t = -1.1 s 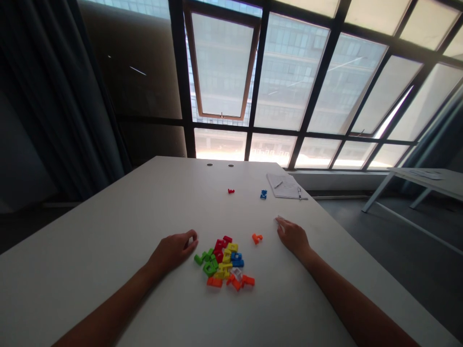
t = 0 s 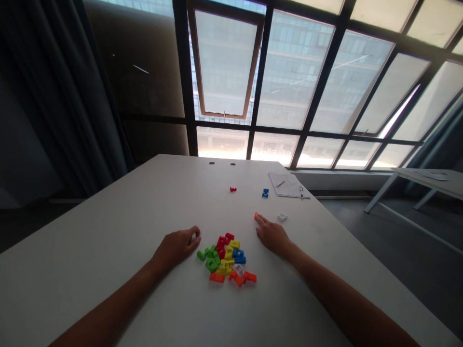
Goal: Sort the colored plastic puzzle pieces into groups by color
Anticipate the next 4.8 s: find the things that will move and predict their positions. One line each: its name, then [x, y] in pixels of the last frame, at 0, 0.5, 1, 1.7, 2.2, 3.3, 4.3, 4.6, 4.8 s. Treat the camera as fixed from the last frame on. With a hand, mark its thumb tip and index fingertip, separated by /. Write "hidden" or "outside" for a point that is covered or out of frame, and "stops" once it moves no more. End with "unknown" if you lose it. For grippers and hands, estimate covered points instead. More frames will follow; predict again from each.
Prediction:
orange puzzle piece: [257, 216] [252, 196] [251, 191] stops
orange puzzle piece: [250, 278] [250, 278] [250, 278] [250, 278] [250, 278] [260, 236] [254, 196] stops
right hand: [259, 229]/[255, 216] [248, 203]/[251, 194] [247, 198]/[249, 188] [255, 224]/[241, 217] [262, 268]/[251, 258] [270, 251]/[260, 235] [249, 207]/[250, 200] [248, 202]/[249, 193] [250, 203]/[250, 190]

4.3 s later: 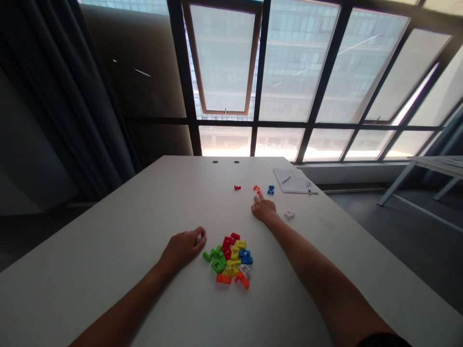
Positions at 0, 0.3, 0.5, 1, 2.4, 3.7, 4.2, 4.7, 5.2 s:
yellow puzzle piece: [241, 244] [241, 244] [241, 244] [241, 244] [257, 223] [260, 208] stops
red puzzle piece: [235, 236] [235, 236] [235, 236] [235, 236] [235, 236] [235, 236] [235, 236] [236, 236] [248, 224]
right hand: [254, 205]/[255, 198] [253, 200]/[253, 191] [255, 200]/[254, 188] [253, 223]/[252, 216] [264, 229]/[259, 212] [258, 222]/[256, 213] [253, 240]/[237, 231] [250, 243]/[233, 237] [257, 231]/[246, 221]

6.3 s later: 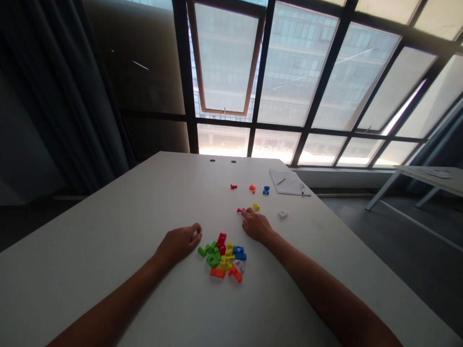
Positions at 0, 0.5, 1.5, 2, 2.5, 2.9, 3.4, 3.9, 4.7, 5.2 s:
red puzzle piece: [240, 210] [232, 195] [233, 190] stops
blue puzzle piece: [238, 250] [238, 250] [238, 250] [238, 250] [236, 248] [245, 239] [255, 231] [257, 227] [267, 203] [267, 194]
right hand: [244, 220]/[241, 210] [232, 203]/[233, 195] [239, 226]/[235, 222] [251, 256]/[240, 257] [249, 255]/[234, 249] [251, 243]/[244, 240] [259, 233]/[257, 229] [263, 230]/[260, 229] [270, 211]/[269, 209] [273, 201]/[270, 199]

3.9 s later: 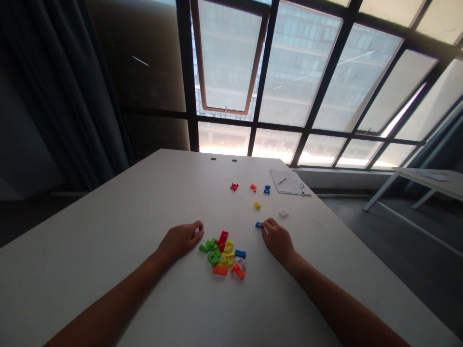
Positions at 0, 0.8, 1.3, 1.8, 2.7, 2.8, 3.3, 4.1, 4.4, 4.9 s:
blue puzzle piece: [258, 226] [268, 202] [268, 193] stops
blue puzzle piece: [240, 254] [240, 254] [240, 254] [240, 254] [262, 240] [260, 241] [262, 237] [264, 191] stops
right hand: [264, 229]/[260, 228] [270, 210]/[269, 208] [273, 200]/[270, 198] [260, 235]/[256, 239] [267, 243]/[261, 241] [267, 244]/[258, 240] [269, 241]/[262, 236] [272, 231]/[272, 216] [273, 231]/[270, 219] [246, 266]/[232, 252]

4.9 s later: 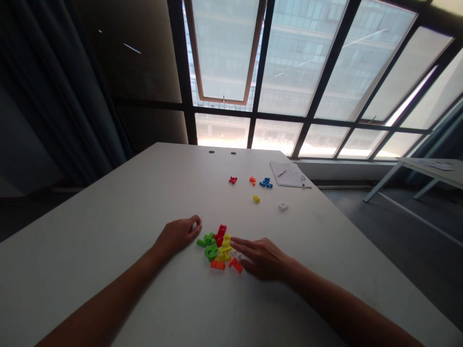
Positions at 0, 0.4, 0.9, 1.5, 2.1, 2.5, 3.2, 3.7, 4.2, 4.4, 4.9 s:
yellow puzzle piece: [227, 241] [238, 237] [255, 196] stops
yellow puzzle piece: [225, 251] [225, 251] [225, 251] [225, 252] [250, 212] [254, 204] stops
yellow puzzle piece: [224, 257] [224, 257] [224, 257] [224, 257] [224, 257] [224, 257] [221, 255] [247, 225] [253, 210] stops
right hand: [244, 260]/[229, 246] [250, 244]/[235, 237] [262, 227]/[252, 210] [244, 254]/[226, 256] [259, 227]/[251, 210] [255, 231]/[245, 218] [232, 276]/[220, 257] [250, 231]/[246, 222] [253, 229]/[250, 214] [254, 227]/[251, 213] [253, 225]/[251, 210]

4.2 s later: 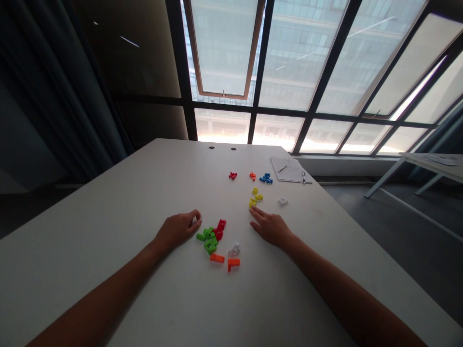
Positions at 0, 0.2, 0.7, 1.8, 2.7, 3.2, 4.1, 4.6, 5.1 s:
white puzzle piece: [234, 250] [234, 250] [234, 250] [251, 229] [280, 200] stops
orange L-shaped puzzle piece: [234, 263] [234, 263] [234, 263] [234, 263] [234, 263] [231, 263] [229, 203] [245, 181] [245, 181]
right hand: [252, 223]/[249, 209] [253, 222]/[250, 208] [253, 219]/[251, 205] [260, 231]/[252, 229] [287, 206]/[282, 198] [246, 270]/[232, 265] [236, 210]/[232, 203] [236, 202]/[235, 201] [239, 247]/[227, 242]

